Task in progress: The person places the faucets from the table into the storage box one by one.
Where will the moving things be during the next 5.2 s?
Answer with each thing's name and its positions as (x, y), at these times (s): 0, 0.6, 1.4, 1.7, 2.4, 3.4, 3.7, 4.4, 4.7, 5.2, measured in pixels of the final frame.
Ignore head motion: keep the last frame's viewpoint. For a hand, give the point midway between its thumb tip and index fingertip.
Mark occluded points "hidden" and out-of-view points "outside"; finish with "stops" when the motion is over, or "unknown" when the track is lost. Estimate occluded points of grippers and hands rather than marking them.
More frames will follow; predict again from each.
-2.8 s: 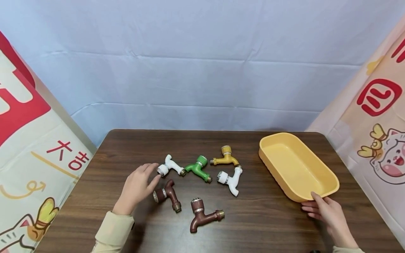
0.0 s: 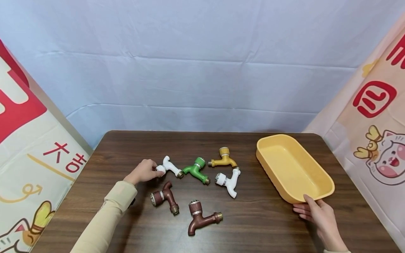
white plastic faucet: (170, 166) (169, 165) (171, 156) (172, 153) (180, 149) (194, 142) (198, 142) (208, 139) (213, 137) (218, 135)
left hand: (164, 174) (165, 168) (167, 160) (168, 158) (176, 154) (189, 146) (194, 145) (204, 141) (207, 139) (213, 137)

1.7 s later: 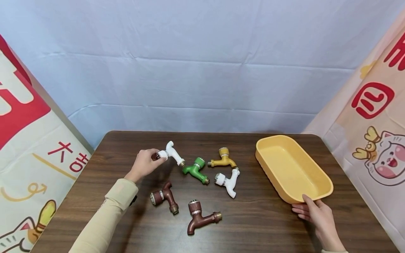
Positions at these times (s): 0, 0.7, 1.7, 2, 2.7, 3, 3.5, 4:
white plastic faucet: (172, 153) (180, 149) (193, 141) (197, 142) (207, 139) (211, 137) (217, 135) (222, 135)
left hand: (168, 157) (176, 154) (189, 146) (194, 145) (203, 142) (206, 139) (212, 137) (218, 137)

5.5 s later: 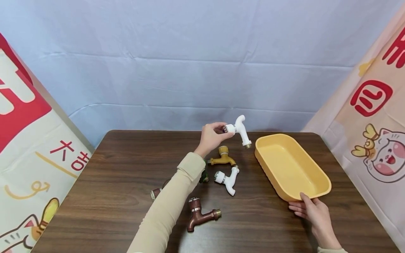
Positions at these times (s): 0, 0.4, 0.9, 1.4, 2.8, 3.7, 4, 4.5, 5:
white plastic faucet: (240, 129) (249, 127) (255, 126) (262, 127) (270, 139) (267, 150) (266, 151) (278, 156) (278, 156)
left hand: (236, 130) (244, 127) (250, 127) (257, 128) (267, 139) (266, 147) stops

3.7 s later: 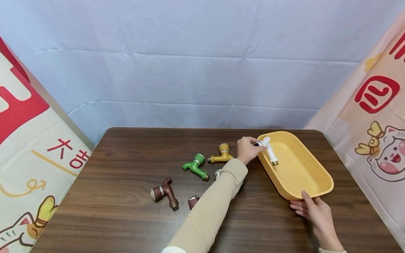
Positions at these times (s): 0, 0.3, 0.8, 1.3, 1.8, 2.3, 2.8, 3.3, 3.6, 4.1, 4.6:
white plastic faucet: (268, 148) (267, 149) (279, 154) stops
left hand: (267, 145) (268, 145) (267, 144) (269, 143) (270, 140) (269, 141) (267, 145) (259, 147) (255, 151) (248, 153) (243, 158)

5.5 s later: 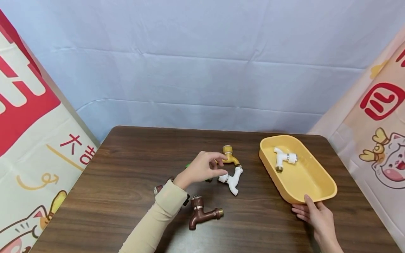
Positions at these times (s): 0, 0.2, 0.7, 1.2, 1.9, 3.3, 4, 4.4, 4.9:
left hand: (232, 167) (229, 169) (221, 175) (213, 182) (202, 185) (185, 183) (179, 183) (176, 185) (177, 190)

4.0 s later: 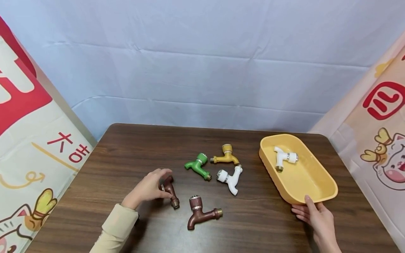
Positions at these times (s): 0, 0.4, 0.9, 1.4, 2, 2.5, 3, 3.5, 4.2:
brown plastic faucet: (170, 190) (170, 190) (170, 190) (169, 189) (169, 189) (171, 188) (171, 183) (172, 177) (175, 172)
left hand: (177, 184) (173, 185) (174, 190) (172, 192) (170, 191) (173, 189) (177, 186) (181, 179) (186, 173)

